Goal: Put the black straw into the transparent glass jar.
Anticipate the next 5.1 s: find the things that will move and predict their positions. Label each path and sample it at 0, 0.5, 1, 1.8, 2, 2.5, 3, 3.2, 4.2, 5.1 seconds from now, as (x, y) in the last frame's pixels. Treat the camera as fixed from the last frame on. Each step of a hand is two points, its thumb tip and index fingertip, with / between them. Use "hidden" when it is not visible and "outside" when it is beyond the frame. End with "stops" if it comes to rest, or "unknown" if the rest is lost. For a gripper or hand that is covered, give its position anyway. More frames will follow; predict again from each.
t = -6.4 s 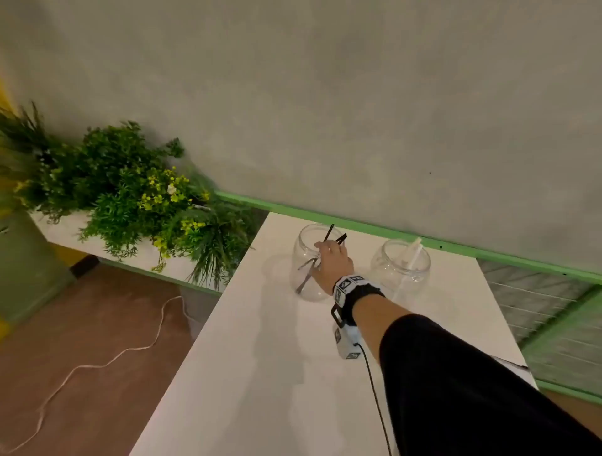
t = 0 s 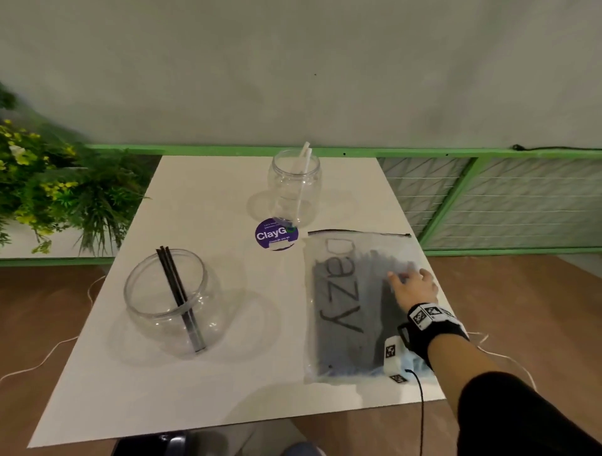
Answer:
frosted Dazy zip bag: (362, 306) hidden hidden (225, 316) (208, 312) (208, 321) (214, 328) (220, 329) (240, 318) (242, 325)
bundle of black straws: (362, 318) hidden hidden (234, 351) (222, 342) (227, 349) (234, 352) (236, 354) (251, 346) (248, 352)

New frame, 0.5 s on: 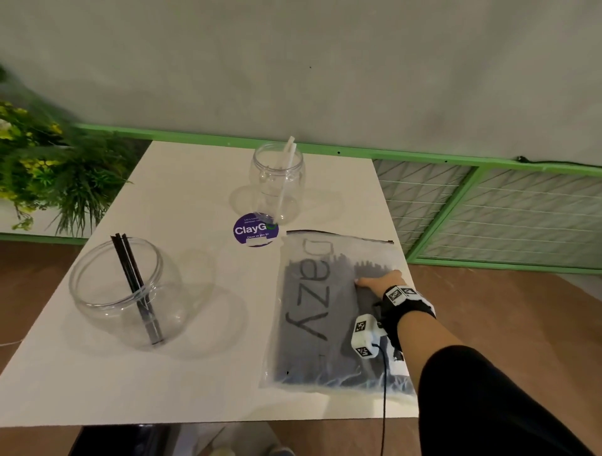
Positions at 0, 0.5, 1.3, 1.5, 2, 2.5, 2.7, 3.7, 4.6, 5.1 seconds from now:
frosted Dazy zip bag: hidden hidden (167, 312) (151, 307) (136, 318) (137, 327) (139, 329) (163, 319) (161, 327) (152, 331)
bundle of black straws: hidden hidden (172, 350) (162, 340) (154, 349) (156, 355) (155, 358) (173, 350) (165, 357) (105, 320)

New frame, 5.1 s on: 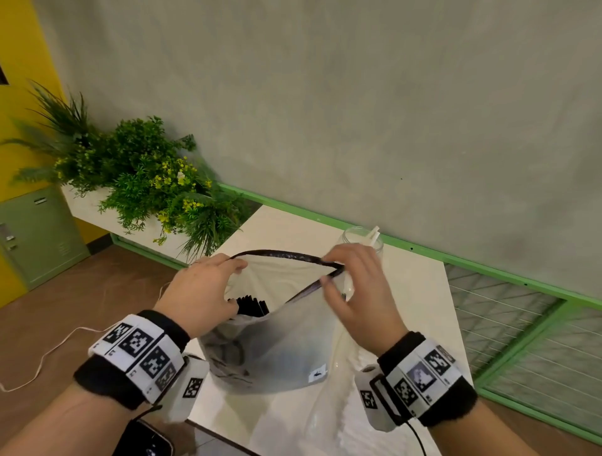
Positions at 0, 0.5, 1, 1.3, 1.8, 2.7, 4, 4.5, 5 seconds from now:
frosted Dazy zip bag: (275, 329) (268, 331) (268, 342) (271, 349) (268, 354) (265, 357) (238, 379) (242, 369) (249, 374)
bundle of black straws: (252, 310) (242, 311) (251, 319) (259, 323) (259, 329) (264, 332) (240, 362) (238, 336) (254, 330)
left hand: (237, 301)/(247, 264) (235, 293)/(238, 256) (249, 322)/(243, 258) (247, 340)/(247, 263) (247, 332)/(241, 270) (246, 331)/(249, 273) (214, 334)/(247, 321) (226, 364)/(222, 305) (250, 356)/(232, 307)
right hand: (323, 275)/(321, 262) (284, 301)/(287, 300) (306, 327)/(286, 312) (303, 328)/(299, 328) (310, 328)/(292, 336) (316, 323)/(286, 309) (254, 384)/(256, 352) (266, 346)/(269, 340) (271, 349)/(273, 321)

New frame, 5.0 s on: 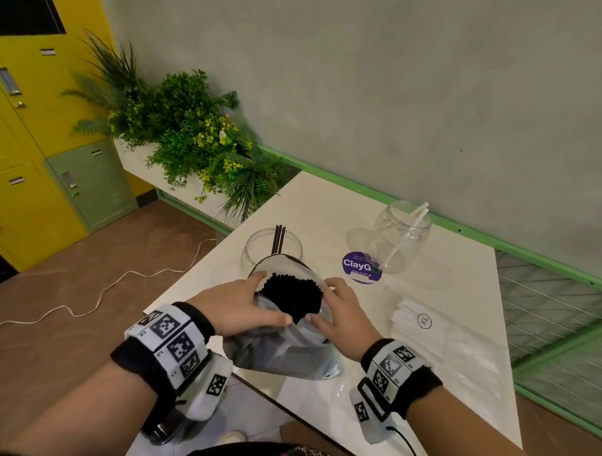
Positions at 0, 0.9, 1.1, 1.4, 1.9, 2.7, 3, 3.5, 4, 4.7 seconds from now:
frosted Dazy zip bag: (284, 337) (281, 333) (283, 332) (286, 336) (284, 337) (296, 338) stops
bundle of black straws: (292, 295) (291, 289) (290, 290) (292, 293) (293, 286) (303, 289) (301, 289) (296, 284) (307, 289) (300, 295)
left hand: (288, 320)/(271, 270) (282, 301)/(266, 262) (278, 300)/(265, 260) (279, 301)/(268, 262) (306, 303)/(273, 259) (292, 294)/(273, 263) (291, 291)/(275, 264) (291, 291)/(281, 265) (280, 287)/(276, 271) (278, 290)/(282, 277)
right hand: (307, 315)/(309, 289) (308, 347)/(308, 338) (317, 344)/(302, 332) (312, 318)/(306, 298) (301, 323)/(300, 310) (329, 295)/(332, 266) (314, 296)/(316, 258) (290, 302)/(301, 258) (330, 291)/(324, 268) (289, 285)/(304, 272)

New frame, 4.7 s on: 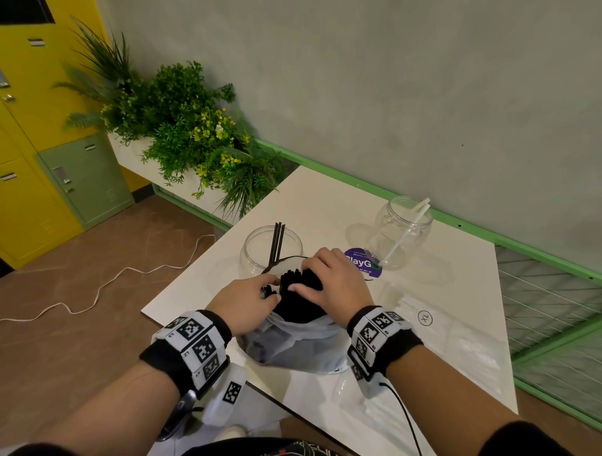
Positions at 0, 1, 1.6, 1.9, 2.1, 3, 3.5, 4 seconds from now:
bundle of black straws: (301, 295) (301, 296) (318, 283) (317, 281) (316, 281) (311, 283) (313, 281) (305, 282)
left hand: (278, 290)/(282, 276) (275, 298)/(276, 282) (277, 294)/(284, 295) (286, 296)/(288, 286) (283, 295)/(286, 280) (268, 286)/(273, 287) (277, 286)/(283, 285) (283, 328)/(281, 297)
right hand: (290, 285)/(304, 271) (300, 287)/(303, 267) (295, 315)/(299, 283) (288, 319)/(287, 288) (288, 318)/(289, 294) (322, 295)/(322, 269) (309, 349)/(304, 318) (320, 350)/(313, 336)

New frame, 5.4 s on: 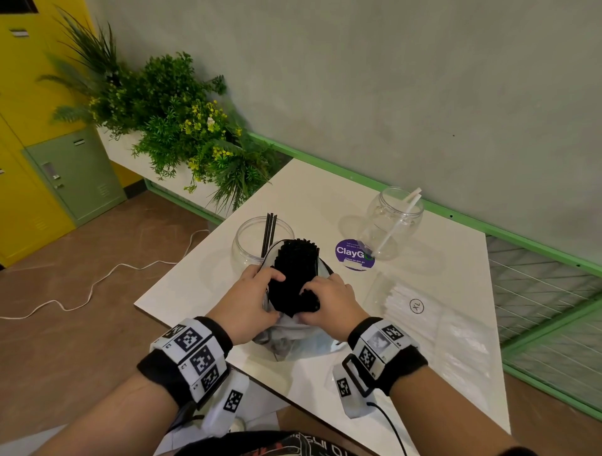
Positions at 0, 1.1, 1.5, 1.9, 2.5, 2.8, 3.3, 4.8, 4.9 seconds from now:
frosted Dazy zip bag: (293, 331) (302, 331) (303, 331) (302, 332) (291, 336) (290, 336) (299, 330) (307, 324) (307, 324)
bundle of black straws: (295, 275) (305, 282) (305, 282) (304, 279) (303, 273) (303, 272) (302, 276) (313, 275) (312, 272)
left hand: (280, 311)/(286, 275) (281, 315)/(279, 266) (283, 315)/(280, 265) (282, 313)/(281, 262) (279, 312)/(281, 257) (280, 310)/(282, 258) stops
right hand: (291, 314)/(298, 294) (342, 263)/(340, 265) (343, 269)/(335, 252) (332, 270)/(330, 247) (287, 316)/(291, 285) (288, 307)/(292, 287) (324, 282)/(317, 260) (347, 263)/(365, 234) (340, 268)/(354, 242)

